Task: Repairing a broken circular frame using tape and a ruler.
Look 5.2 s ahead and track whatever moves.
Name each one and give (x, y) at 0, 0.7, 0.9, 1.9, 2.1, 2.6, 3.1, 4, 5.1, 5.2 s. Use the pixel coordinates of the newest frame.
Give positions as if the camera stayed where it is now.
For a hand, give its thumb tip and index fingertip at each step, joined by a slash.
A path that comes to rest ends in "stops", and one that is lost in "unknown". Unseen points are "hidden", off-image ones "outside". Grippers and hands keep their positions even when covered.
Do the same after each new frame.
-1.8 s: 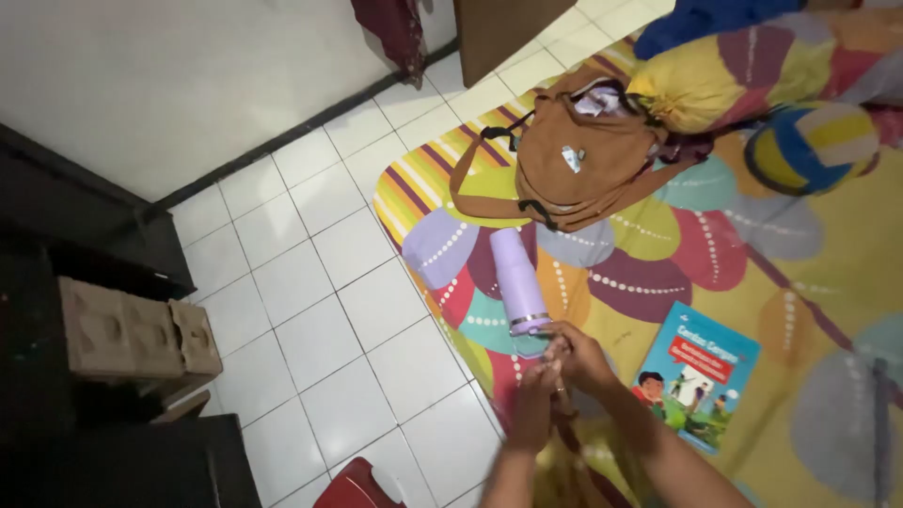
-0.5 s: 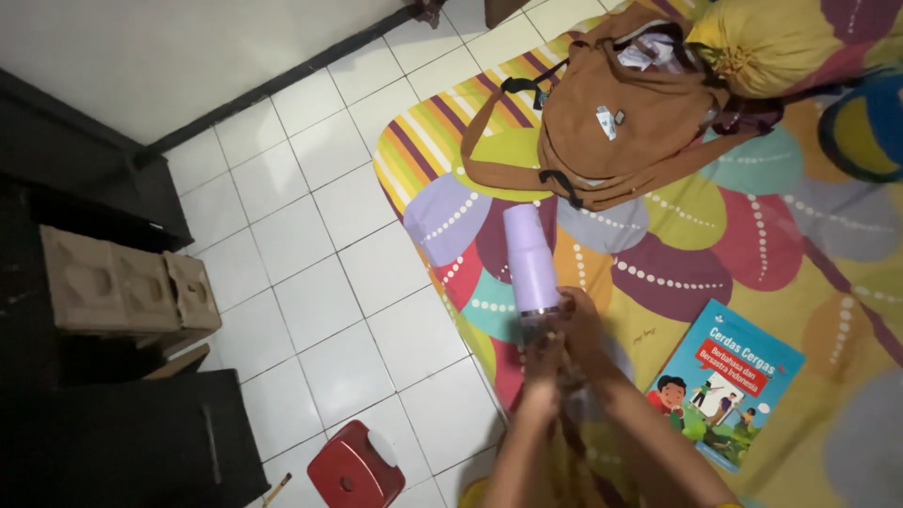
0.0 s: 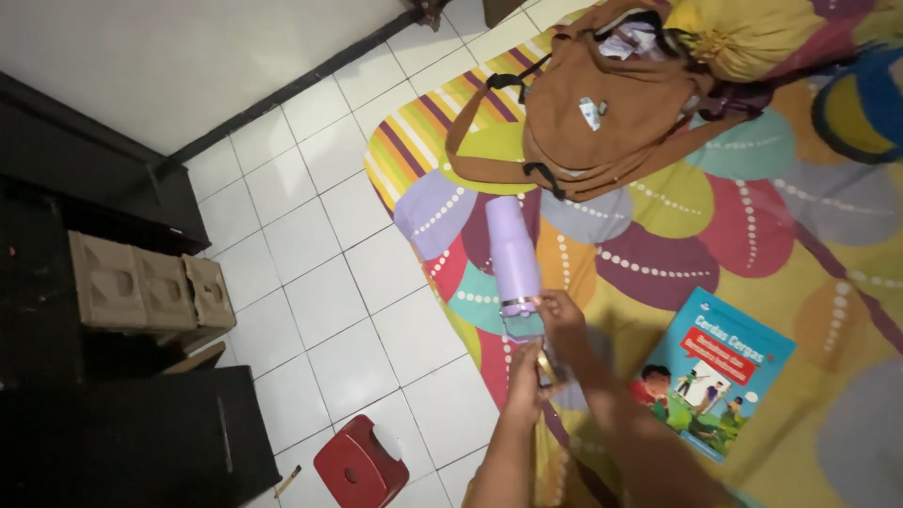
roll of yellowish tape: (546, 368) (555, 341) (555, 341) (546, 334) (555, 352) (542, 354) (542, 358) (543, 364) (565, 371) (564, 369)
black-handled scissors: hidden hidden (652, 438) (627, 398) (596, 338) (563, 321) (564, 319) (561, 328) (573, 329) (574, 326)
left hand: (537, 342)/(539, 340) (605, 409)/(592, 415) (637, 423)/(634, 429) (551, 322)/(517, 328) (540, 334)/(532, 327) (519, 337)/(527, 327) (518, 341)/(527, 329) (523, 344)/(535, 333) (555, 348)/(544, 332) (552, 345)/(539, 331)
right hand: (538, 303)/(541, 293) (659, 438)/(673, 428) (661, 452)/(669, 439) (629, 427)/(625, 419) (615, 350)/(608, 350) (579, 318)/(564, 317) (580, 315)/(561, 315) (574, 328)/(557, 326) (555, 336)/(566, 328) (554, 333)/(565, 322)

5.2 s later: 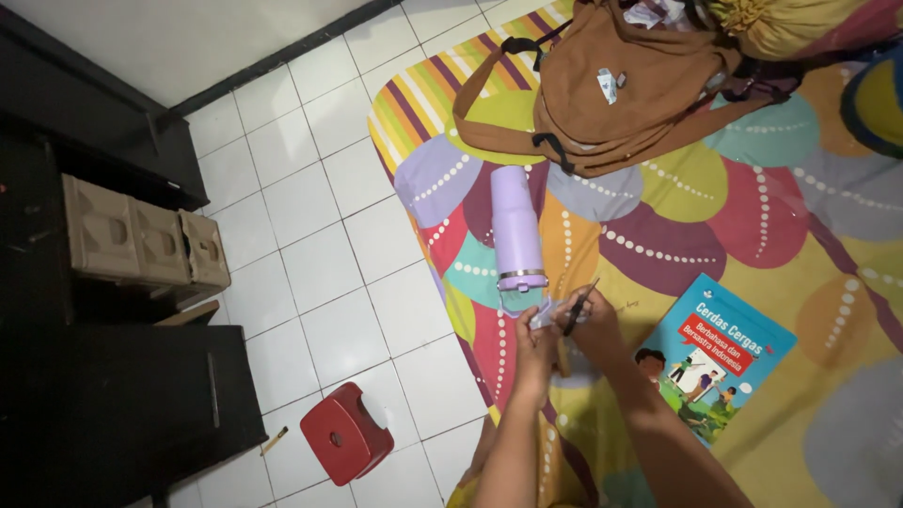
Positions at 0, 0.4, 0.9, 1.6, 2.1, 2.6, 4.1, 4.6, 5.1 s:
roll of yellowish tape: (562, 353) (555, 324) (549, 315) (546, 319) (547, 319) (543, 318) (548, 346) (550, 351) (567, 354)
black-handled scissors: (577, 309) (561, 277) (555, 278) (557, 274) (549, 267) (544, 262) (566, 302) (568, 302) (576, 292)
left hand: (551, 327)/(539, 311) (539, 301)/(544, 300) (552, 300)/(539, 298) (552, 306)/(536, 301) (552, 306)/(538, 300) (549, 304)/(534, 302) (538, 318)/(534, 306) (542, 325)/(539, 314) (561, 331)/(555, 313)
right hand: (555, 314)/(568, 305) (543, 279)/(555, 270) (540, 282)/(548, 276) (539, 280)/(549, 271) (532, 279)/(543, 270) (526, 283)/(542, 275) (576, 314)/(577, 316) (579, 321)/(585, 318) (560, 313)/(562, 298)

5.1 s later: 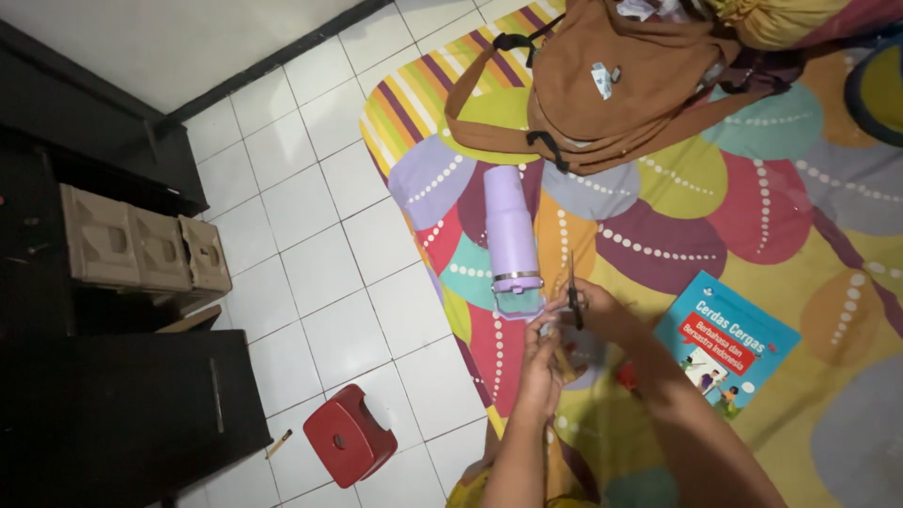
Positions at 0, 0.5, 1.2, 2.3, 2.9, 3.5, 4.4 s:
roll of yellowish tape: (563, 358) (567, 354) (554, 332) (549, 332) (558, 343) (566, 348) (571, 348)
black-handled scissors: (573, 295) (574, 301) (556, 287) (591, 301) (582, 304) (585, 303) (595, 296)
left hand: (557, 335)/(551, 317) (554, 325)/(560, 304) (539, 305)/(547, 307) (537, 308)/(539, 309) (544, 316)/(550, 314) (554, 324)/(564, 323) (570, 317)/(571, 313)
right hand: (557, 317)/(559, 301) (555, 306)/(565, 297) (540, 284)/(549, 284) (591, 306)/(590, 317) (590, 310)/(589, 318) (567, 320)/(569, 311) (571, 320)/(576, 310)

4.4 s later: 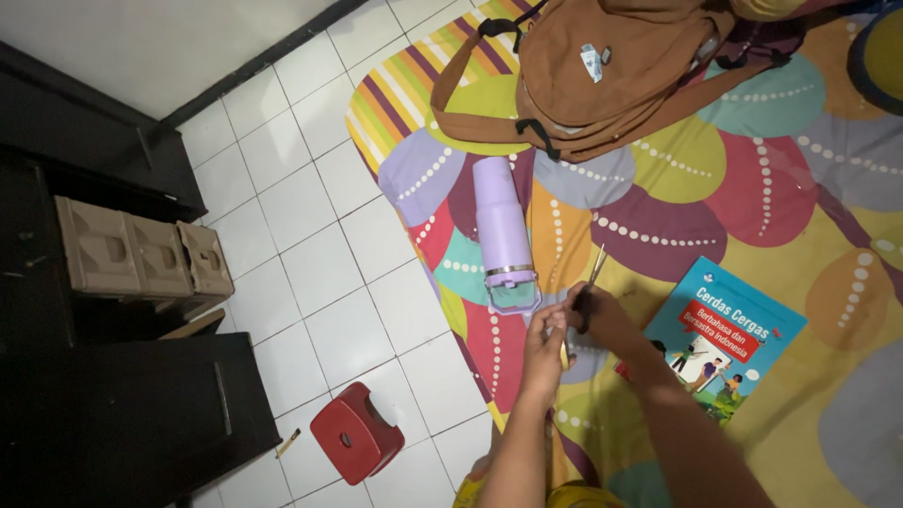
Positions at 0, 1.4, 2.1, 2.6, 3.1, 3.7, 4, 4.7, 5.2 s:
roll of yellowish tape: (563, 347) (567, 328) (567, 328) (568, 318) (565, 317) (559, 315) (558, 315) (560, 326) (559, 326)
black-handled scissors: (588, 291) (592, 278) (585, 267) (574, 279) (573, 281) (570, 283) (568, 270) (590, 271) (586, 295)
left hand: (561, 315)/(563, 310) (554, 298)/(556, 297) (555, 299)/(558, 301) (552, 295)/(551, 296) (549, 296)/(548, 295) (544, 293)/(547, 293) (542, 295)/(545, 292) (541, 309)/(545, 305) (538, 309)/(543, 302)
right hand: (564, 317)/(570, 306) (561, 275)/(576, 275) (554, 282)/(568, 274) (547, 279)/(561, 275) (544, 275)/(556, 282) (544, 278)/(557, 277) (535, 271)/(553, 266) (573, 289)/(575, 280) (605, 305)/(603, 314)

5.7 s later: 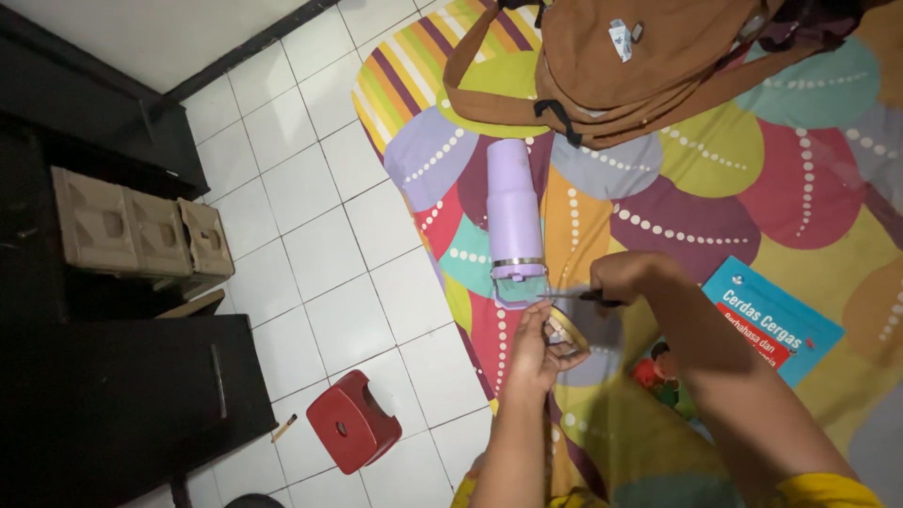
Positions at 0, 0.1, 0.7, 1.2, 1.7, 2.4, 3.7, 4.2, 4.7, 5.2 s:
roll of yellowish tape: (566, 332) (565, 333) (559, 344) (523, 378) (500, 379) (483, 400) hidden hidden hidden hidden
black-handled scissors: (587, 296) (586, 297) (603, 291) (577, 336) (565, 366) (607, 341) (580, 244) (582, 247) (583, 247) (564, 269)
left hand: (544, 311)/(549, 305) (541, 313)/(548, 306) (535, 324)/(546, 315) (503, 323)/(524, 326) (509, 327)/(512, 327) (502, 344)/(532, 366) (562, 303)/(540, 257) (560, 299)/(547, 252) (558, 301)/(543, 252) (559, 301)/(538, 252)
right hand: (608, 311)/(608, 312) (610, 311)/(607, 318) (583, 302)/(578, 298) (588, 345)/(572, 330) (595, 376)/(571, 354) (555, 359)/(570, 350) (552, 248)/(562, 246) (554, 251)/(566, 245) (554, 249)/(567, 242) (551, 268)/(555, 250)

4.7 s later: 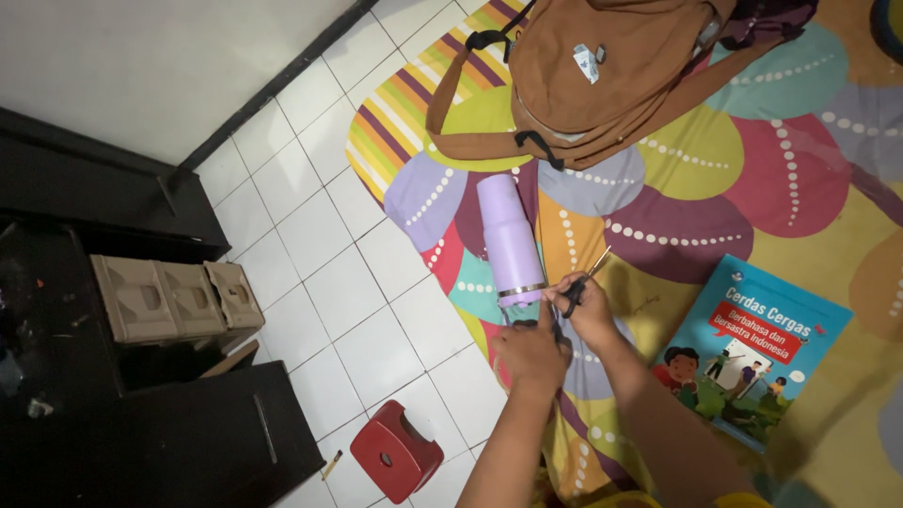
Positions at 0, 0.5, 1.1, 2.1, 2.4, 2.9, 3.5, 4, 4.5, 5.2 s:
roll of yellowish tape: hidden hidden (550, 436) outside outside outside outside outside outside outside
black-handled scissors: (578, 288) (563, 315) (619, 391) outside outside outside outside outside outside outside
left hand: (562, 348)/(540, 300) (562, 348)/(535, 301) (531, 397)/(502, 318) outside outside outside outside outside outside outside
right hand: (551, 294)/(563, 285) (550, 314)/(551, 298) (584, 410)/(591, 389) outside outside outside outside outside outside outside

